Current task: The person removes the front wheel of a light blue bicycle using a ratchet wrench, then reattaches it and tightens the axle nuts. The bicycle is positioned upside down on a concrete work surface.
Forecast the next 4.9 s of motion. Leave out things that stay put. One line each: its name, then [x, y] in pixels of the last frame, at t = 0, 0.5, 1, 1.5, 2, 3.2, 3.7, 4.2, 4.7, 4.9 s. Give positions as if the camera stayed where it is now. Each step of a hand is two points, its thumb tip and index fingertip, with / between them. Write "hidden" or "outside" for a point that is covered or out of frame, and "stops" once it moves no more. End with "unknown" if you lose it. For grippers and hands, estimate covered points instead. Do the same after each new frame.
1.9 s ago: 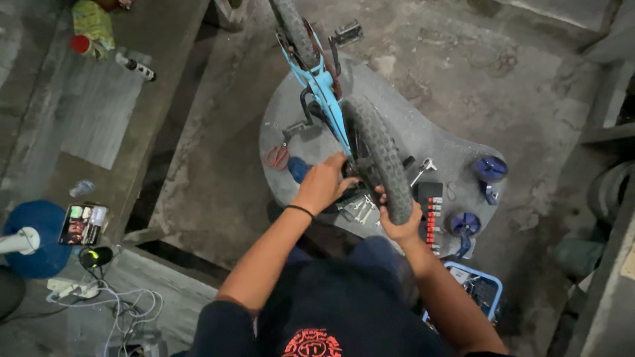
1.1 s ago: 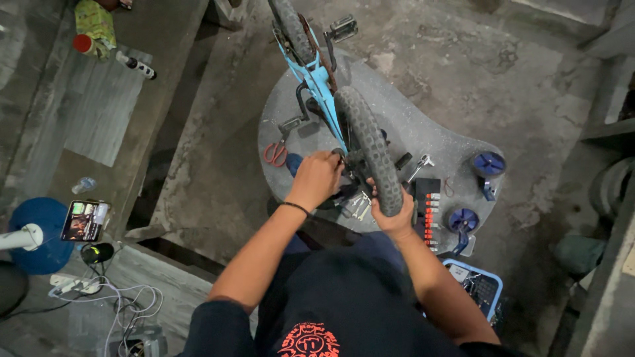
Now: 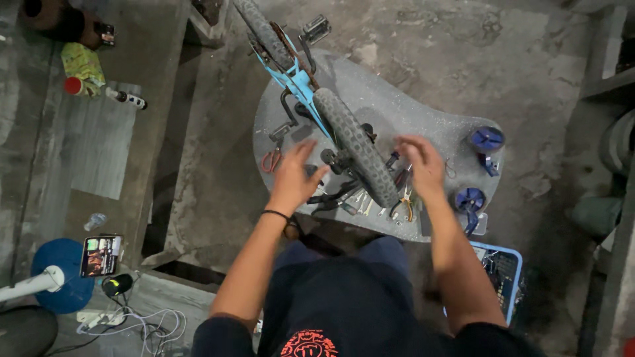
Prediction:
bicycle front wheel with knobby tire: [355, 149] [350, 151] [342, 157] [378, 138] [393, 149] stops
ratchet wrench with black and red handle: hidden hidden hidden hidden hidden [435, 159] [444, 158] [431, 254] [370, 216] [368, 207]
left hand: [328, 168]/[314, 141] [328, 170]/[325, 167] [333, 173]/[332, 171] [309, 196]/[304, 193] [303, 214]/[297, 203] [330, 218]/[325, 216] [323, 222]/[320, 214] [356, 210]/[357, 199] [350, 181]/[354, 175] [349, 175]/[353, 169]
right hand: [407, 146]/[402, 137] [375, 138]/[373, 134] [381, 137]/[374, 131] [398, 164]/[397, 159] [403, 207]/[403, 210] [421, 174]/[432, 171] [432, 170]/[444, 166] [434, 285]/[440, 266] [381, 245]/[376, 221] [378, 235]/[374, 213]

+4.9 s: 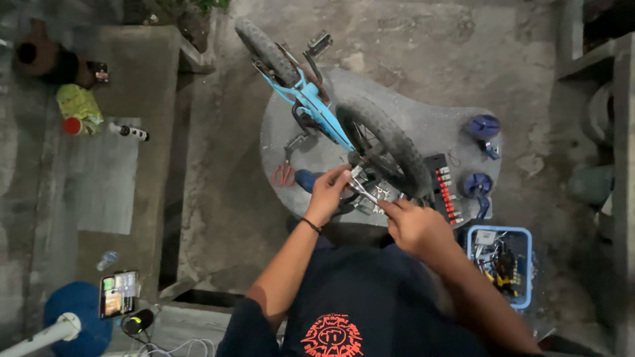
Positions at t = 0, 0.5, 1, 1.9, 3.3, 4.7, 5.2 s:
ratchet wrench with black and red handle: [373, 199] [371, 195] [368, 192] [374, 212] [366, 196] [361, 184] [365, 189]
left hand: [348, 174]/[350, 168] [346, 170]/[351, 166] [342, 167]/[352, 165] [349, 200]/[339, 175] [343, 162]/[348, 164] [337, 164]/[349, 172] [358, 180]/[347, 160]
right hand: [389, 222]/[380, 202] [389, 220]/[376, 196] [383, 212]/[379, 196] [389, 236]/[384, 215] [376, 222]/[374, 200] [362, 207]/[360, 188] [369, 205]/[375, 192]

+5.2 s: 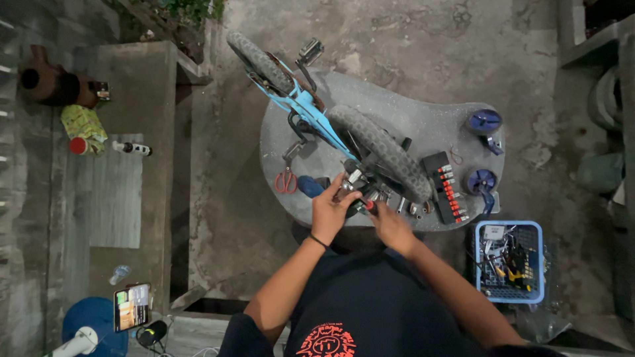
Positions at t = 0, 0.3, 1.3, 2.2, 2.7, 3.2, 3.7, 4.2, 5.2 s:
bicycle front wheel with knobby tire: [380, 155] [380, 155] [368, 161] [367, 162] [367, 161] [363, 157] [367, 161] [370, 165] [364, 161]
ratchet wrench with black and red handle: [365, 200] [365, 208] [365, 208] [369, 215] [360, 208] [363, 211] [370, 218] [350, 200] [365, 218]
left hand: [357, 193]/[345, 173] [355, 191]/[343, 170] [350, 186]/[342, 175] [334, 173]/[349, 185] [347, 179]/[333, 174] [338, 173]/[337, 173] [334, 178]/[341, 180] [353, 190]/[340, 178] [335, 177]/[336, 177]
right hand: [370, 215]/[376, 201] [373, 231]/[376, 211] [332, 129]/[331, 105] [333, 132]/[333, 108] [335, 132]/[335, 106] [335, 130]/[334, 103] [335, 134]/[333, 106] stops

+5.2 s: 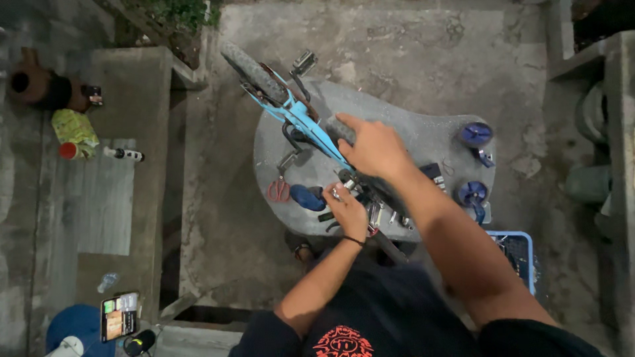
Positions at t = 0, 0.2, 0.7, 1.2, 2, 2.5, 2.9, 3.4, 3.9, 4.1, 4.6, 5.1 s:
bicycle front wheel with knobby tire: [369, 169] [369, 167] [375, 167] [406, 166] [406, 166] [406, 166] [406, 166] [412, 178] [416, 181] [421, 180] [421, 179] [422, 175]
ratchet wrench with black and red handle: [367, 226] [369, 225] [365, 217] [391, 245] [450, 165] [451, 162] [442, 164] [435, 165] [435, 168] [451, 172] [445, 172] [449, 167]
left hand: [339, 184]/[339, 184] [344, 187]/[340, 184] [349, 185]/[343, 182] [374, 217]/[371, 212] [383, 185]/[377, 176] [404, 179]/[366, 144] [407, 152]/[388, 116] [409, 126]/[409, 122] [407, 131]/[408, 129] [420, 141]/[416, 133] stops
right hand: [341, 144]/[340, 113] [343, 141]/[341, 112] [344, 139]/[350, 108] [401, 266]/[406, 239] [454, 160]/[436, 176] [455, 158]/[439, 177] [445, 160]/[432, 180] [433, 164]/[424, 167] [432, 167]/[430, 175] [446, 171]/[448, 187] [441, 180]/[437, 175] [449, 178]/[450, 173]

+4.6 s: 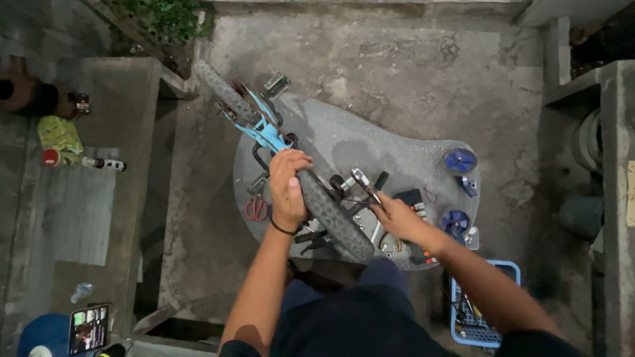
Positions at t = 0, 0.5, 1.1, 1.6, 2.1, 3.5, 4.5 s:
bicycle front wheel with knobby tire: [330, 210] [329, 208] [329, 207] [329, 207] [335, 208] [336, 189] [336, 189]
ratchet wrench with black and red handle: [376, 197] [373, 194] [369, 189] [375, 191] [373, 188] [388, 268] [317, 253]
left hand: [296, 177]/[308, 167] [296, 177]/[307, 167] [287, 170]/[302, 161] [295, 175]/[306, 164] [289, 169]/[305, 161] [298, 256]/[310, 227] [304, 205]/[306, 201]
right hand: [370, 206]/[369, 200] [371, 206]/[376, 200] [362, 196]/[366, 191] [373, 202]/[380, 196] [367, 196]/[369, 189] [382, 273]/[379, 277] [313, 290]/[316, 257]

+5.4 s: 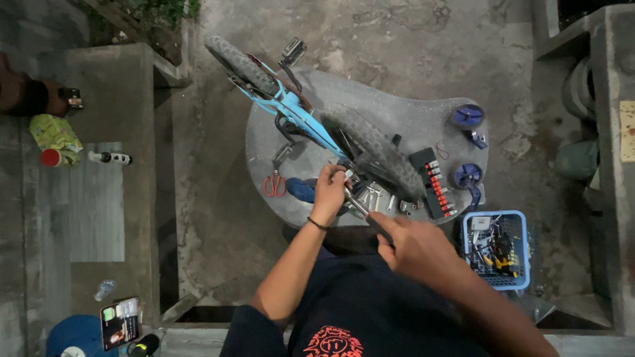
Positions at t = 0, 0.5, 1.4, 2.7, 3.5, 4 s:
ratchet wrench with black and red handle: [364, 211] [366, 211] [370, 209] [359, 202] [361, 201] [357, 191]
right hand: [378, 240]/[372, 213] [386, 244]/[383, 219] [387, 237]/[395, 218] [359, 214]/[366, 210] [368, 225]/[371, 207] [361, 216]/[370, 194]

